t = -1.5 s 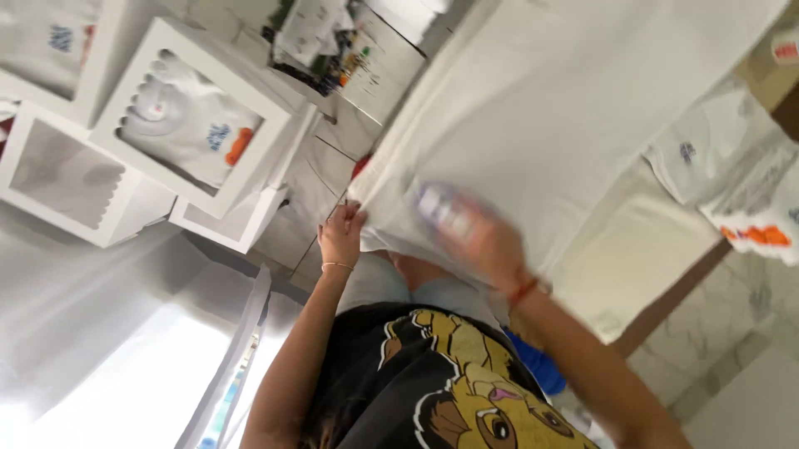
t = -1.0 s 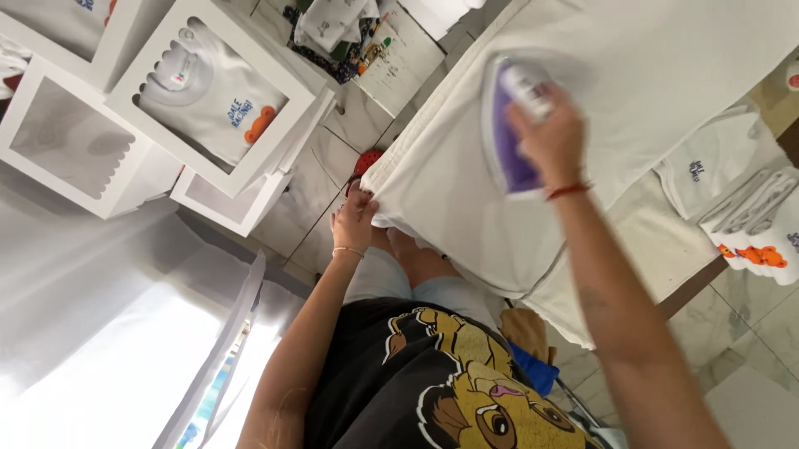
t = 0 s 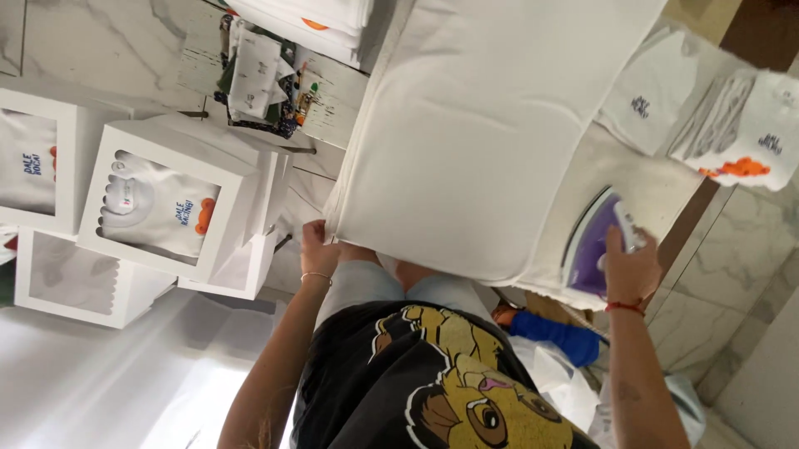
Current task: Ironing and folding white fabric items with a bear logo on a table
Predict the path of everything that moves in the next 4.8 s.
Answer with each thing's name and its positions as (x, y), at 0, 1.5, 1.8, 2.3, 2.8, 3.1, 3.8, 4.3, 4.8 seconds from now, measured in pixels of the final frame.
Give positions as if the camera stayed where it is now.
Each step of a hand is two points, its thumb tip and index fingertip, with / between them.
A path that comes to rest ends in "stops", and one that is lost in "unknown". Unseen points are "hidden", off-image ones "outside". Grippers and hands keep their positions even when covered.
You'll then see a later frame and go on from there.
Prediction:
purple and white iron: (602, 249) (619, 247) (619, 247) (619, 247) (619, 247) (601, 233) (535, 176) (465, 172) (456, 139)
white blanket with bear print: (481, 125) (493, 114) (532, 98) (552, 123) (500, 142) stops
left hand: (336, 240)/(323, 224) (351, 260)/(346, 258) (388, 211)/(391, 193) (403, 200)/(398, 219) (404, 234)/(407, 224) (399, 226)/(405, 223) (366, 238)/(372, 237) (363, 239)/(363, 238) (360, 242)/(359, 236)
right hand: (606, 231)/(641, 229) (509, 304)/(516, 286) (591, 265)/(599, 261) (607, 266)/(633, 258) (635, 263)/(674, 260) (615, 233)/(645, 217) (521, 184)/(541, 158) (448, 181)/(462, 152) (446, 141)/(462, 110)

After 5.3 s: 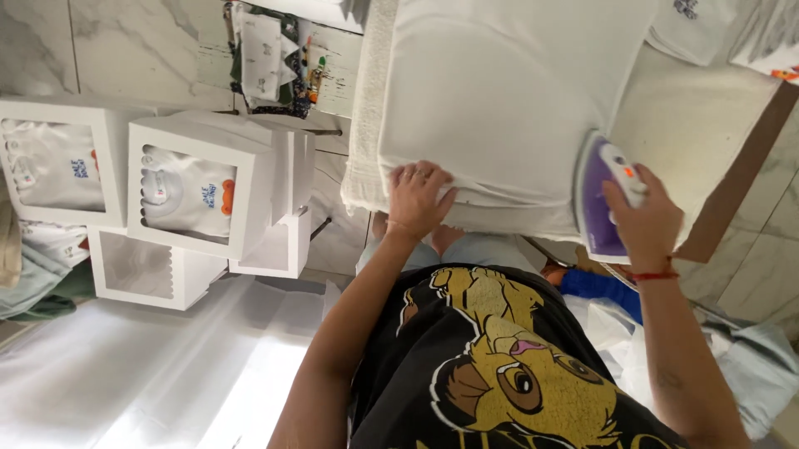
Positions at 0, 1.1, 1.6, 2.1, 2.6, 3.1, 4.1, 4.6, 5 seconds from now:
purple and white iron: (608, 197) (680, 222) stops
white blanket with bear print: (506, 87) (514, 57) (575, 14) (628, 24) (566, 290) (527, 174) (485, 131) stops
left hand: (450, 188)/(445, 181) (389, 197)/(410, 179) (467, 192)/(460, 156) (444, 189)/(487, 168) outside (427, 202)/(432, 176) (396, 74)/(384, 75) (355, 193)/(354, 198) (365, 206)/(348, 206)
right hand: (607, 186)/(635, 167) (566, 198)/(568, 189) (694, 156)/(702, 144) (741, 290)/(743, 275) (708, 437)/(754, 442) (673, 213)/(667, 230) (585, 143)/(592, 153) (539, 233)/(552, 220) (551, 249)/(561, 250)

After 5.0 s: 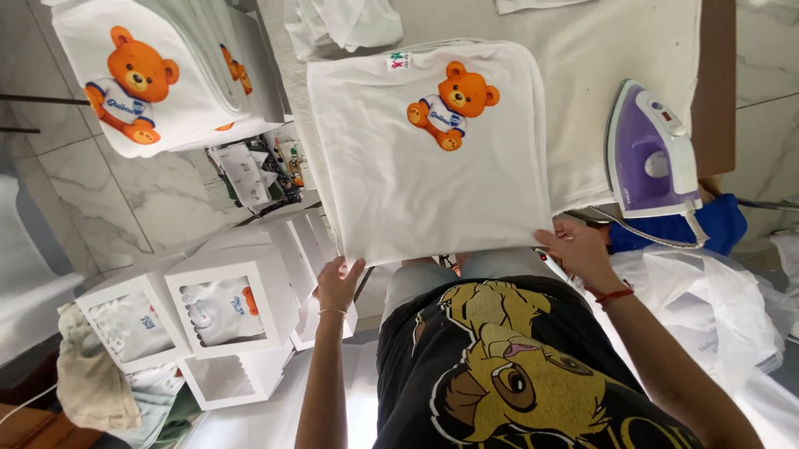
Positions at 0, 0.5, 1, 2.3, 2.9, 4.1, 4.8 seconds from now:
purple and white iron: (652, 152) (652, 152) (652, 152) (485, 148) (475, 197) (407, 165) (380, 188)
white blanket with bear print: (431, 156) (460, 200) (500, 119) (453, 137) (452, 134) (460, 140) (469, 129)
left hand: (362, 260)/(351, 264) (305, 307)/(298, 287) (198, 263)/(208, 263) (336, 128)/(340, 136) (338, 128)/(335, 142) (341, 131)/(340, 139) (394, 270)/(389, 269)
right hand: (532, 235)/(548, 229) (639, 271)/(651, 216) outside (464, 165)/(468, 143) (455, 204)/(442, 195) (388, 180)/(385, 150) (368, 214)/(355, 191)

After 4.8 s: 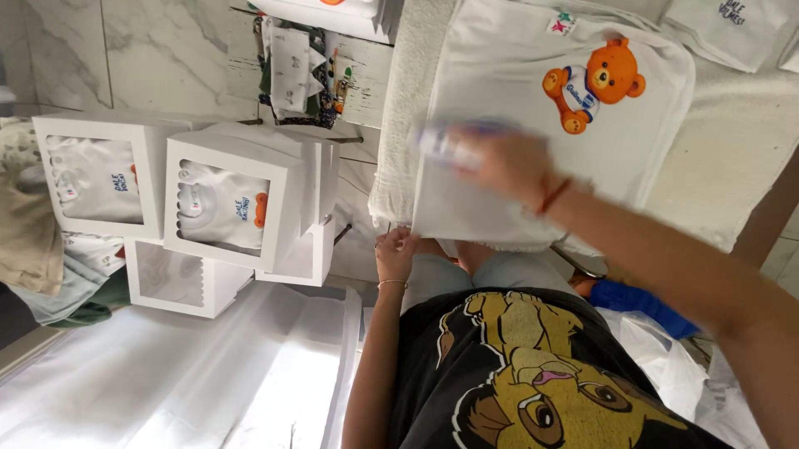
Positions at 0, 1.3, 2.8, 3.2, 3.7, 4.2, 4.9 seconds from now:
purple and white iron: (472, 147) (685, 162) (780, 184) (737, 202) (657, 164) (662, 161) (568, 163)
white blanket with bear print: (543, 131) (527, 131) (527, 169) (527, 169) (527, 169) (527, 169) (537, 156)
left hand: (418, 237)/(411, 234) (429, 230)/(424, 230) (479, 200)/(472, 184) (569, 104)/(564, 90) (579, 75)/(560, 69) (540, 79)/(517, 74) (450, 56)/(440, 57)
right hand: (455, 168)/(452, 138) (703, 142)/(716, 129) (769, 215)/outside (741, 191)/(769, 179) (651, 156)/(686, 138) (655, 151)/(687, 132) (546, 179)/(550, 147)

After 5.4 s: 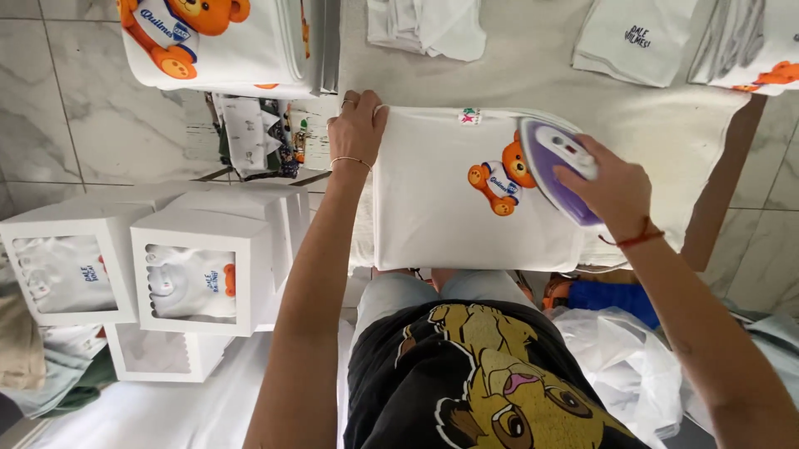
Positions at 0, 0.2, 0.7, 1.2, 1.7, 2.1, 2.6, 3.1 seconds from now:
purple and white iron: (561, 168) (566, 176) (433, 161) (541, 184) (399, 180) (396, 203) (487, 234) (652, 207)
white blanket with bear print: (477, 190) (477, 190) (470, 196) (468, 185) (472, 184) (475, 186) (477, 185) (491, 201)
left hand: (385, 109)/(375, 109) (390, 111)/(377, 104) (380, 111)/(379, 111) (374, 104)/(379, 105) (386, 96)/(382, 98) (384, 96)/(379, 97) (381, 95)/(382, 96) (423, 143)/(400, 143)
right hand: (549, 170)/(572, 137) (551, 174)/(580, 148) (426, 173)/(432, 137) (537, 178)/(561, 159) (393, 181)/(409, 149) (386, 205)/(398, 173) (479, 240)/(481, 217) (638, 193)/(689, 161)

